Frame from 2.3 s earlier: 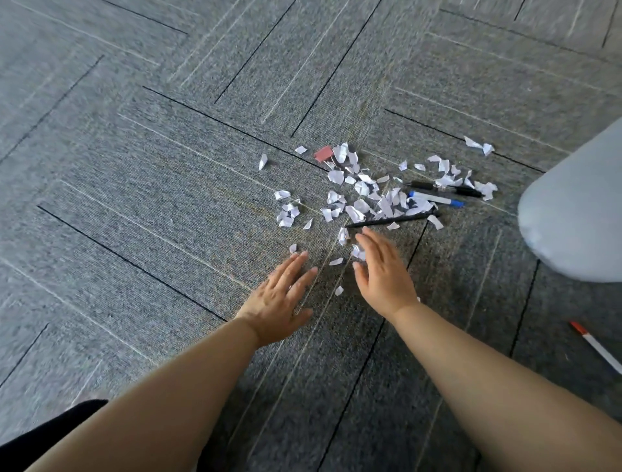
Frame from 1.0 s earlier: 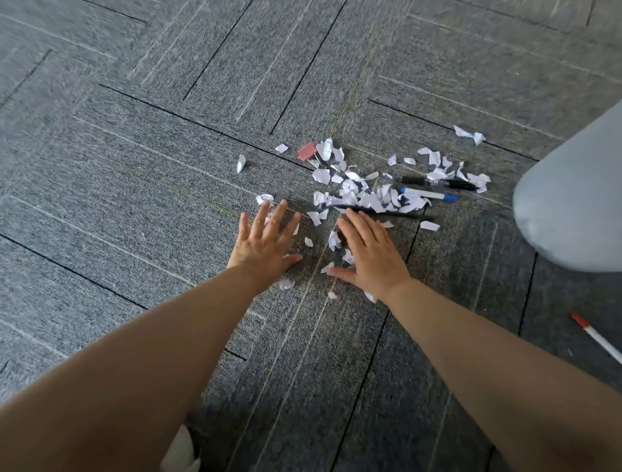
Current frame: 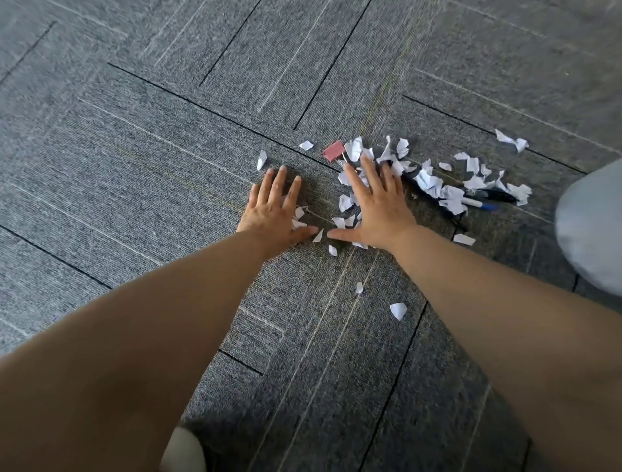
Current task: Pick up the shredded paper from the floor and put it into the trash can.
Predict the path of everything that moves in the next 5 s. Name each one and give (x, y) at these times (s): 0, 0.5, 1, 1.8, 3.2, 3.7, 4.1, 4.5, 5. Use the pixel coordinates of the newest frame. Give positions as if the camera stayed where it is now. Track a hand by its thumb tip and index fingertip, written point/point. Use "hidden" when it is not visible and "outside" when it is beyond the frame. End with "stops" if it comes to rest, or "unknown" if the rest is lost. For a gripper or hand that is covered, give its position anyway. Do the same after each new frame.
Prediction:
shredded white paper scraps: (355, 200) (347, 240) (356, 269) outside (452, 168) (452, 168) (452, 168) (468, 169) (428, 176)
left hand: (315, 224)/(296, 172) (306, 264)/(300, 234) (340, 257)/(336, 235) outside/(607, 66) outside (371, 186)/(381, 148) (402, 208)/(408, 149) (421, 191)/(425, 140) (392, 194)/(387, 180)
right hand: (328, 233)/(348, 162) (333, 286)/(333, 239) (367, 298)/(383, 284) outside outside (493, 201)/(478, 181) (475, 179)/(510, 154) (474, 158)/(507, 130) (431, 188)/(439, 182)

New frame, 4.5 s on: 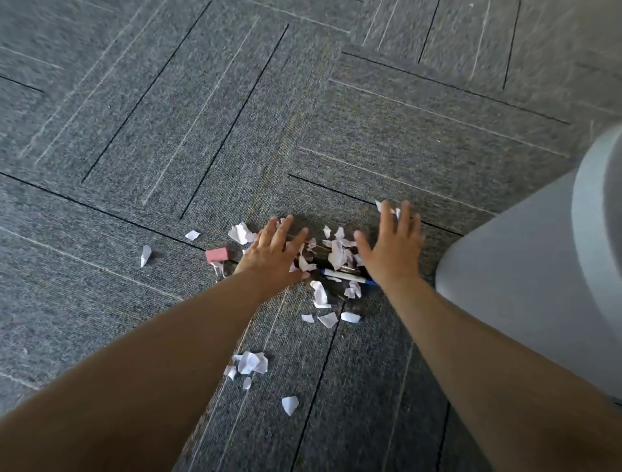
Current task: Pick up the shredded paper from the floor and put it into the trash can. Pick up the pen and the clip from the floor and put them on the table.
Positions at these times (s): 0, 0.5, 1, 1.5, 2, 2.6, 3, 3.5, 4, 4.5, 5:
shredded white paper scraps: (332, 258) (306, 261) (335, 247) outside outside outside outside (252, 354) (260, 330) (274, 308) (300, 287)
bunch of black and blue-white pens: (342, 275) (342, 275) (342, 275) (342, 275) (342, 275) (342, 275) (330, 281) (328, 271) (340, 268) (344, 277) (392, 243)
left hand: (307, 270)/(304, 222) (280, 276)/(277, 260) (255, 264)/(243, 263) (462, 105)/(423, 98) outside (369, 227)/(374, 210) (261, 339)/(252, 325) (254, 338)/(257, 331) (267, 311)/(270, 294) (281, 307)/(282, 290) (291, 304)/(293, 272)
right hand: (355, 232)/(384, 202) (317, 266)/(327, 257) (328, 245)/(343, 258) outside outside (434, 288)/(415, 273) (335, 327)/(336, 315) (343, 293)/(352, 288) (354, 292)/(367, 267) (359, 295)/(368, 281) (403, 266)/(416, 251)

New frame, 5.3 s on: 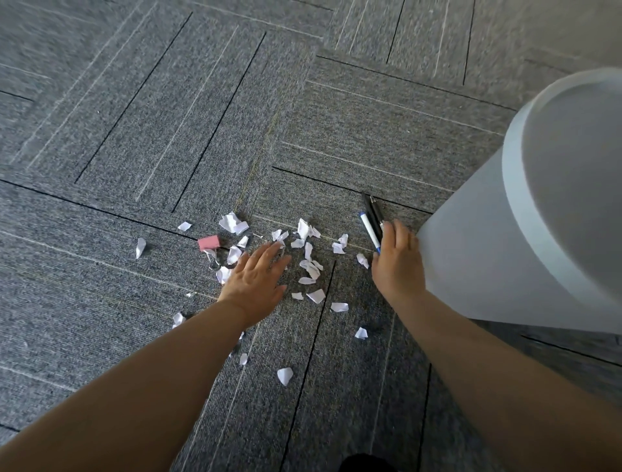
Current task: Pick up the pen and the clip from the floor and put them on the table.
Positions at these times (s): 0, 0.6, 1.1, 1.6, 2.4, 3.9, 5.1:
shredded white paper scraps: (303, 255) (272, 251) (243, 275) (234, 281) (227, 304) (228, 305) (239, 319)
pink binder clip: (208, 243) (208, 243) (208, 243) (208, 243) (206, 246) (258, 203) (258, 203)
left hand: (286, 281)/(287, 246) (264, 282)/(253, 245) (238, 279)/(231, 246) (154, 252)/(182, 201) (161, 312)/(170, 282) (203, 322)/(192, 279) (213, 339)/(193, 290)
right hand: (381, 256)/(387, 227) (292, 259)/(294, 227) (259, 247)/(252, 232) (235, 236)/(220, 225) (209, 249)/(188, 232) (225, 285)/(228, 266) (267, 274)/(257, 265)

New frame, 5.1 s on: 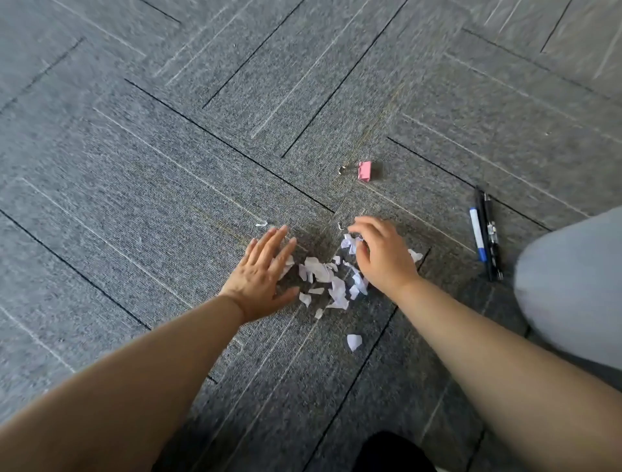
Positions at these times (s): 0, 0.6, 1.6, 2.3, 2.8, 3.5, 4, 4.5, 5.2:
shredded white paper scraps: (326, 275) (332, 277) (346, 281) (345, 282) (339, 281) (470, 216) hidden outside outside
left hand: (301, 285)/(291, 234) (315, 298)/(317, 251) (304, 309)/(297, 254) (316, 333)/(319, 264) (331, 289)/(331, 261) (414, 179)/(396, 173) outside outside (370, 209)/(370, 195)
right hand: (361, 241)/(352, 230) (345, 264)/(350, 232) (402, 296)/(421, 268) (343, 353)/(369, 281) (336, 290)/(344, 265) (477, 206)/(481, 227) unknown

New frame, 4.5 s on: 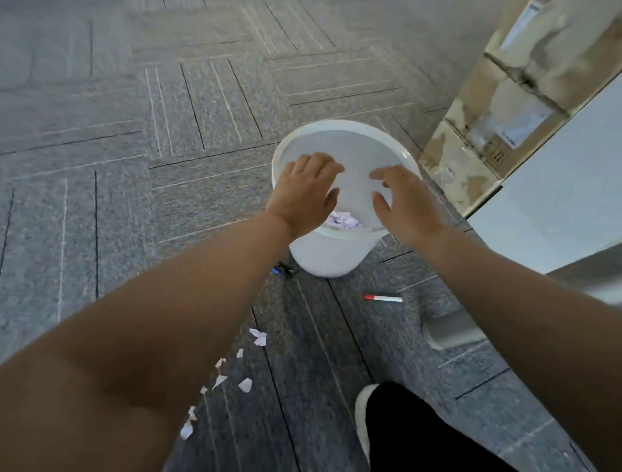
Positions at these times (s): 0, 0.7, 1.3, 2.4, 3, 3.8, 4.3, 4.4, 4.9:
shredded white paper scraps: (342, 221) (342, 221) (200, 372) (230, 376) (227, 384) (222, 385) (238, 278) (245, 250) (358, 187)
left hand: (334, 189)/(336, 170) (176, 328)/(172, 318) (183, 383)/(168, 360) (200, 408)/(165, 394) (201, 421)/(173, 397) (190, 405)/(188, 405) (172, 316)/(167, 325) (177, 279)/(170, 287) (318, 160)/(323, 157)
right hand: (376, 189)/(374, 170) (248, 317)/(229, 303) (209, 347)/(192, 339) (244, 350)/(245, 314) (242, 402)/(215, 350) (219, 374)/(214, 373) (206, 293)/(217, 288) (209, 261)/(221, 257) (352, 170)/(358, 166)

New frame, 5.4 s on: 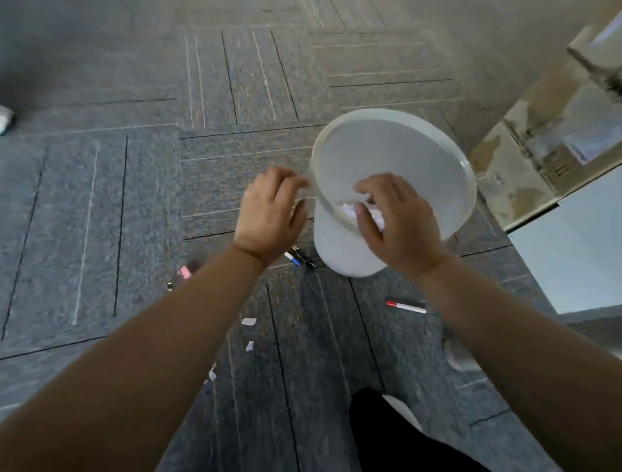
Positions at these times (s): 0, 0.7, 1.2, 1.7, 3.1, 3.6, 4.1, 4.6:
shredded white paper scraps: (238, 343) (238, 343) (217, 372) (251, 345) (267, 318) (383, 164) (384, 223) (384, 223)
left hand: (301, 199)/(302, 182) (202, 370)/(191, 350) (216, 375)/(209, 363) (217, 369)/(212, 372) (211, 342)/(210, 344) (326, 157)/(323, 159) (369, 208)/(372, 197) (315, 289)/(310, 287)
right hand: (358, 199)/(358, 186) (240, 338)/(233, 315) (252, 353)/(244, 345) (255, 349)/(258, 341) (261, 316)/(268, 315) (392, 147)/(394, 156) (442, 201)/(448, 181) (412, 301)/(410, 278)

